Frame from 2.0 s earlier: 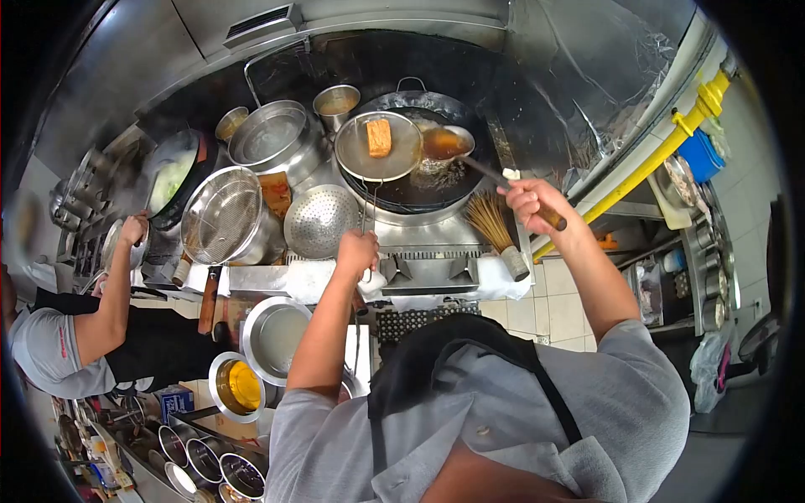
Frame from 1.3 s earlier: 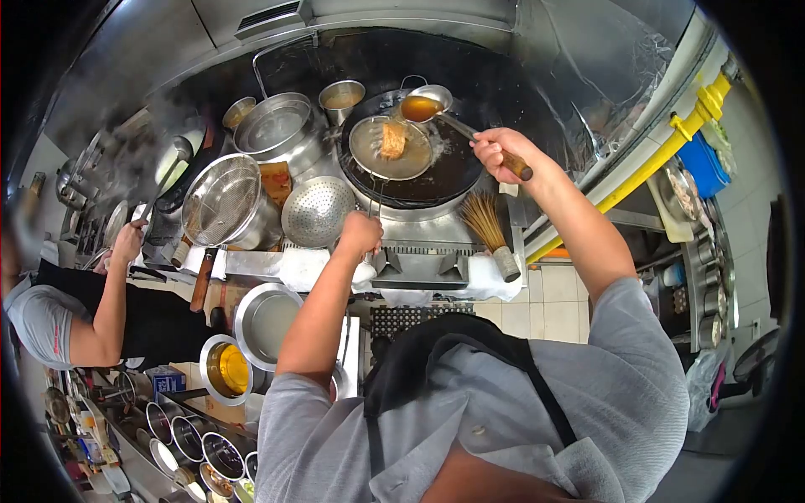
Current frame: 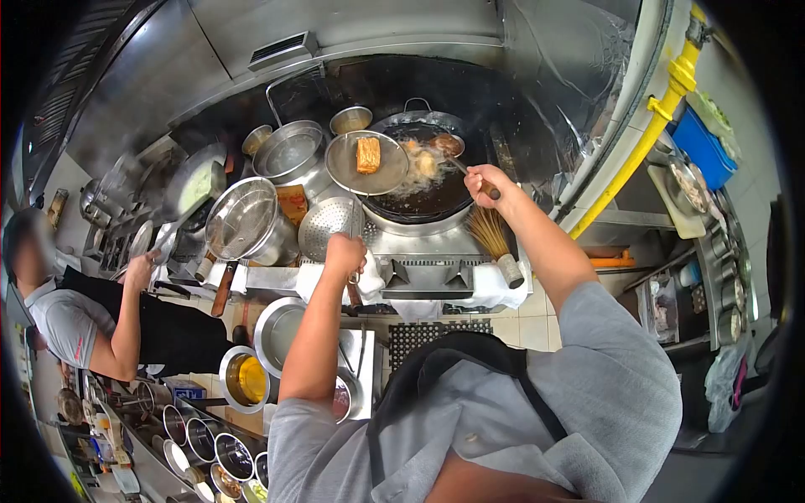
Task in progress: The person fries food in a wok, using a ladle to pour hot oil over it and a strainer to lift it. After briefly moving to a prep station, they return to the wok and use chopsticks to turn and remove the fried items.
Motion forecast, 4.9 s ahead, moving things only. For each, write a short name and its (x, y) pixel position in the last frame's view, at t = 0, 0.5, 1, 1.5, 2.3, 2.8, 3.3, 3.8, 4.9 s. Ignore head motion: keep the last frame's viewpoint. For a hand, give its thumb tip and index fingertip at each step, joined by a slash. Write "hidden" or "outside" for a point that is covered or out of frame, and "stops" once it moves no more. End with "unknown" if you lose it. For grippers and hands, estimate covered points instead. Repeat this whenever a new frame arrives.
steel ladle with wooden handle: (447, 150) (438, 123) (431, 115) (426, 118) (442, 142) (433, 112) (430, 109) (432, 130) (401, 119)
flat wire mesh strainer: (367, 165) (398, 168) (400, 163) (403, 160) (373, 166) (393, 163) (405, 157) (375, 165) (371, 168)
rectangular golden fried food piece: (367, 155) (400, 159) (402, 152) (405, 151) (375, 158) (396, 156) (408, 150) (377, 156) (373, 159)
left hand: (361, 234)/(363, 245) (390, 232)/(389, 242) (393, 221)/(395, 232) (395, 219)/(397, 230) (366, 231)/(368, 243) (387, 227)/(387, 236) (396, 219)/(396, 229) (367, 237)/(368, 247) (362, 225)/(360, 235)
right hand: (469, 166)/(477, 171) (468, 141)/(480, 145) (459, 136)/(467, 141) (456, 149)/(464, 155) (467, 159)/(477, 163) (467, 137)/(476, 141) (462, 147)/(469, 152) (448, 165)/(453, 171) (437, 157)/(443, 162)

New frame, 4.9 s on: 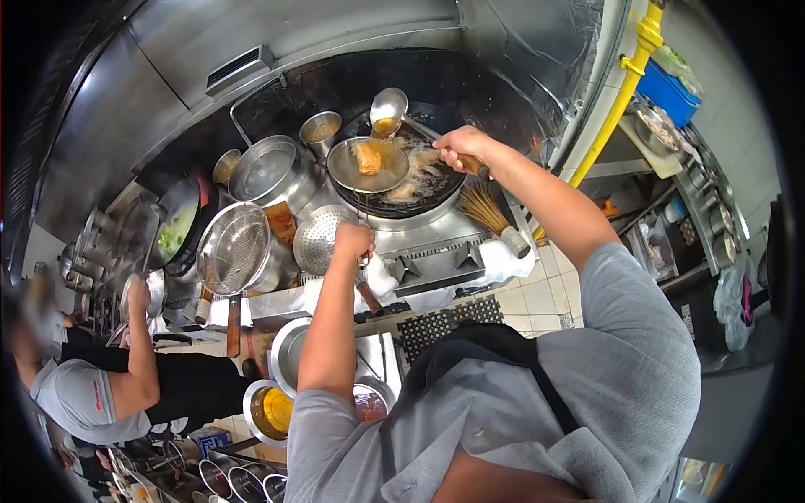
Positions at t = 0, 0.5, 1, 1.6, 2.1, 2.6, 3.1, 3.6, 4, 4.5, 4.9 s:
steel ladle with wooden handle: (392, 111) (431, 99) (435, 114) (425, 115) (414, 125) (403, 100) (408, 100) (420, 101) (432, 127) (416, 105) (405, 101)
flat wire mesh strainer: (367, 166) (358, 156) (363, 149) (353, 153) (358, 155) (380, 151) (386, 154) (374, 158) (357, 158) (384, 155) (383, 157)
rectangular golden fried food piece: (367, 157) (358, 146) (363, 141) (353, 143) (359, 146) (380, 142) (387, 145) (375, 150) (358, 149) (384, 147) (383, 148)
left hand: (369, 227)/(371, 237) (364, 223)/(370, 235) (369, 220)/(374, 227) (361, 225)/(366, 233) (367, 223)/(372, 234) (386, 209)/(391, 223) (393, 215)/(396, 225) (380, 222)/(384, 233) (364, 225)/(371, 236) (388, 214)/(392, 227) (389, 219)/(392, 230)
right hand: (435, 143)/(442, 147) (472, 139)/(475, 142) (474, 152)/(480, 158) (468, 154)/(472, 152) (439, 146)/(450, 146) (449, 111)/(460, 114) (450, 120)/(461, 124) (458, 146)/(462, 150) (461, 149)/(468, 149) (461, 121)/(471, 124) (451, 124)/(461, 128)

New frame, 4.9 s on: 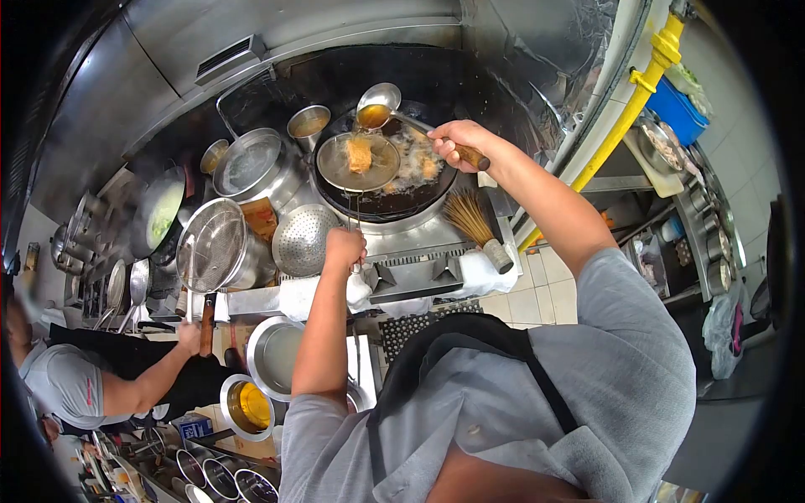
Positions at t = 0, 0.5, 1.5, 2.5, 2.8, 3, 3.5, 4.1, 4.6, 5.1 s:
steel ladle with wooden handle: (381, 106) (384, 106) (380, 110) (376, 126) (392, 130) (400, 162) (399, 153) (371, 118) (361, 120) (393, 142)
flat wire mesh strainer: (357, 163) (346, 170) (340, 165) (377, 171) (350, 175) (334, 170) (325, 168) (350, 168) (351, 170) (365, 174)
rectangular golden fried food piece: (358, 155) (347, 160) (367, 159) (383, 163) (347, 171) (333, 166) (326, 162) (349, 164) (350, 165) (364, 170)
left hand: (361, 230)/(362, 242) (342, 244)/(346, 257) (343, 229)/(347, 243) (366, 241)/(372, 245) (348, 247)/(351, 252) (336, 243)/(340, 251) (333, 238)/(335, 249) (357, 236)/(359, 245) (357, 241)/(357, 249) (358, 228)/(359, 237)
right hand: (431, 133)/(441, 138) (420, 148)/(425, 152) (422, 128)/(432, 131) (445, 191)/(445, 188) (453, 199)/(453, 194) (454, 216)/(456, 214) (472, 172)/(466, 182) (432, 136)/(440, 140) (419, 144)/(427, 148) (457, 189)/(460, 189)

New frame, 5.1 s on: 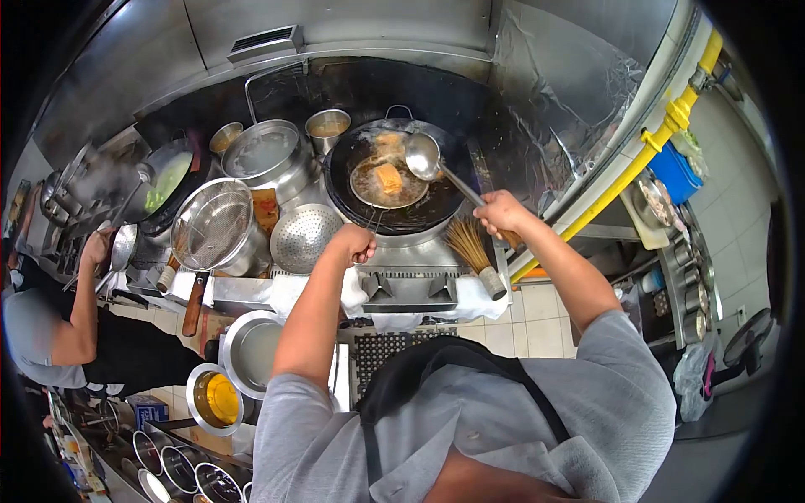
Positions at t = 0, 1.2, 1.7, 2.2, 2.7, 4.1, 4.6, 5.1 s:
steel ladle with wooden handle: (425, 157) (437, 168) (428, 175) (435, 171) (402, 135) (434, 192) (436, 184) (411, 141)
flat wire mesh strainer: (389, 182) (376, 174) (372, 181) (370, 182) (368, 185) (374, 178) stops
rectangular golden fried food piece: (389, 179) (374, 171) (371, 176) (371, 178) (368, 180) (374, 174) stops
left hand: (373, 233)/(373, 241) (353, 243)/(355, 255) (351, 246)/(356, 249) (345, 248)/(347, 253) (350, 264)/(335, 258) (365, 247)/(368, 252) (364, 249)/(367, 249) (360, 268)/(339, 258)
right hand: (475, 212)/(478, 212) (486, 199)/(490, 205) (470, 225)/(476, 226) (493, 198)/(489, 205) (454, 158)/(459, 164) (494, 223)/(492, 229) (516, 212)/(504, 221) (468, 162)/(465, 170)

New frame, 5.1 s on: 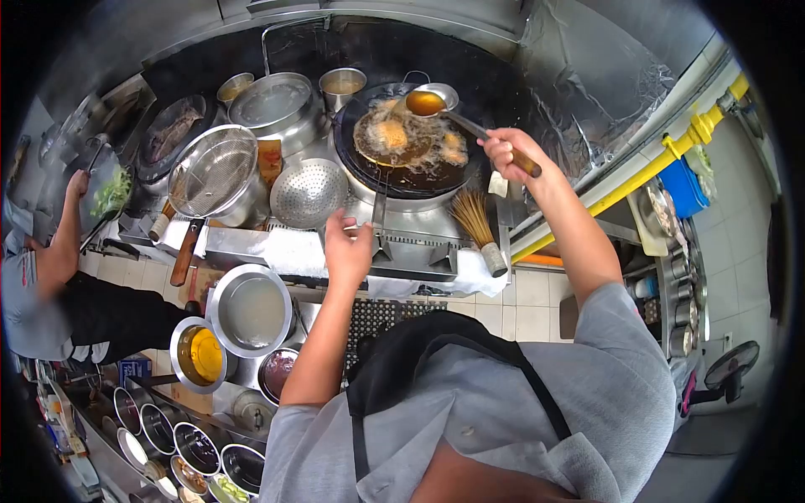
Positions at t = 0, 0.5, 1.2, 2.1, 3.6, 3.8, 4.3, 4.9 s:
steel ladle with wooden handle: (434, 102) (429, 98) (431, 94) (429, 90) (436, 124) (448, 123) (439, 122) (473, 106)
flat wire mesh strainer: (391, 138) (391, 138) (391, 138) (391, 138) (411, 141) (412, 129) (408, 115) (396, 137)
rectangular golden fried food piece: (392, 135) (392, 135) (392, 135) (392, 135) (418, 137) (423, 132) (425, 133) hidden
left hand: (367, 224)/(345, 212) (349, 323)/(349, 328) (351, 314)/(352, 319) (362, 310)/(361, 315) (386, 206)/(385, 213) (372, 201)/(370, 205) (354, 201)/(349, 185) (354, 220)/(346, 201)
right hand: (490, 131)/(486, 139) (484, 126)/(486, 133) (475, 131)/(485, 137) (473, 142)/(478, 148) (463, 176)/(466, 182) (474, 169)/(480, 173) (455, 174)/(460, 177) (483, 174)/(486, 173)

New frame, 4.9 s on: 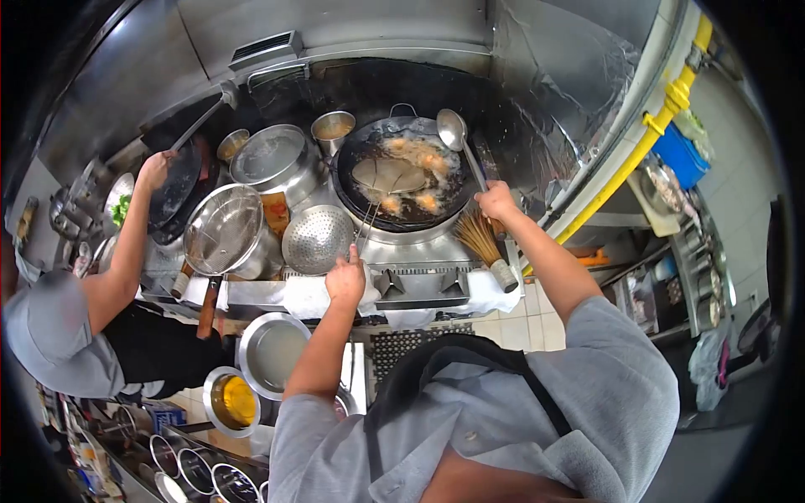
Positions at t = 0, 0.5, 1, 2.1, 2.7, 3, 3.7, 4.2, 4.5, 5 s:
steel ladle with wooden handle: (454, 132) (419, 132) (417, 174) (460, 146) (444, 168) (448, 122) (463, 178) (460, 95) (441, 157) (438, 174)
flat wire mesh strainer: (387, 176) (382, 182) (370, 188) (383, 191) stops
left hand: (361, 261)/(351, 244) (340, 265)/(341, 248) (295, 255)/(298, 240) (409, 440)/(401, 436) (470, 331)/(467, 314) (455, 361)/(447, 350) (402, 464)/(398, 465) (392, 438)/(391, 435) (401, 448)/(399, 446) (394, 447)/(391, 447)
right hand: (476, 196)/(479, 195) (464, 189)/(466, 190) (459, 227)/(463, 230) (511, 200)/(511, 198) (501, 181)/(500, 189) (506, 168)/(510, 170) (500, 189)/(512, 193) (515, 157)/(520, 161) (502, 208)/(499, 202) (472, 200)/(476, 208)

